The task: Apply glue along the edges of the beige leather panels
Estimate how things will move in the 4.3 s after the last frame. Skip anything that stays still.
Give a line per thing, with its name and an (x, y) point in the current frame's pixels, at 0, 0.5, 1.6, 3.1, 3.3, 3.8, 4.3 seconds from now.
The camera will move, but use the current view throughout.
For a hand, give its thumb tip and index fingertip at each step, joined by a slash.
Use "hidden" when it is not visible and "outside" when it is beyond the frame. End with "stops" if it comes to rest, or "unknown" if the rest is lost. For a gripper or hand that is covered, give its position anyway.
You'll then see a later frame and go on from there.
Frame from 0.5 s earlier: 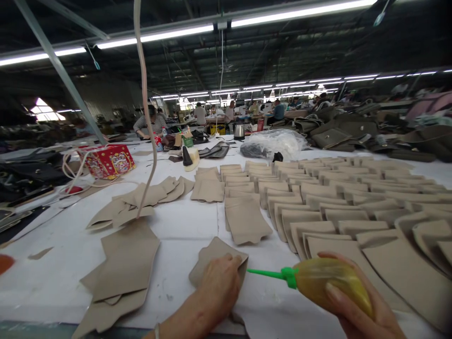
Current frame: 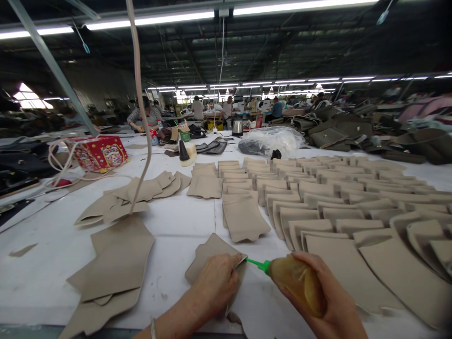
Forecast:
glue squeeze bottle with green nozzle: (295, 282) (294, 279) (300, 278) (297, 295) (297, 282) (295, 271) (297, 270)
right hand: (289, 283)/(294, 260) (289, 280)/(293, 258) (294, 277)/(300, 258) (292, 294)/(296, 271) (293, 284)/(298, 263) (292, 270)/(298, 252) (292, 271)/(298, 253)

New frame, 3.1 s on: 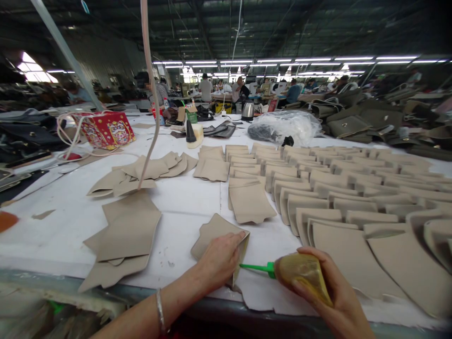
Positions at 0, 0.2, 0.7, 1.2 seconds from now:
glue squeeze bottle with green nozzle: (300, 275) (302, 264) (301, 254) (303, 253)
right hand: (296, 274)/(301, 254) (298, 266)/(304, 247) (297, 253)/(305, 236) (298, 254)/(306, 237)

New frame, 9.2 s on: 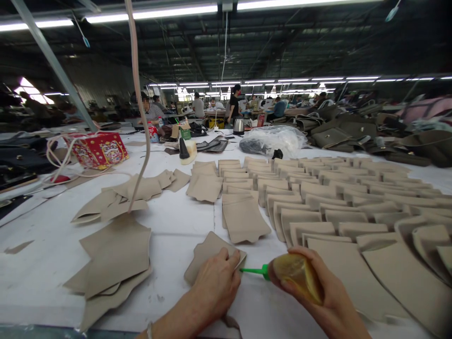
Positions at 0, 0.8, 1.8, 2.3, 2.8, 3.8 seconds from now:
glue squeeze bottle with green nozzle: (294, 276) (295, 280) (291, 308) (292, 309) (294, 313) (296, 272)
right hand: (285, 273)/(291, 252) (289, 277)/(292, 256) (288, 302)/(290, 277) (287, 308)/(291, 282) (289, 310)/(291, 281) (292, 274)/(298, 255)

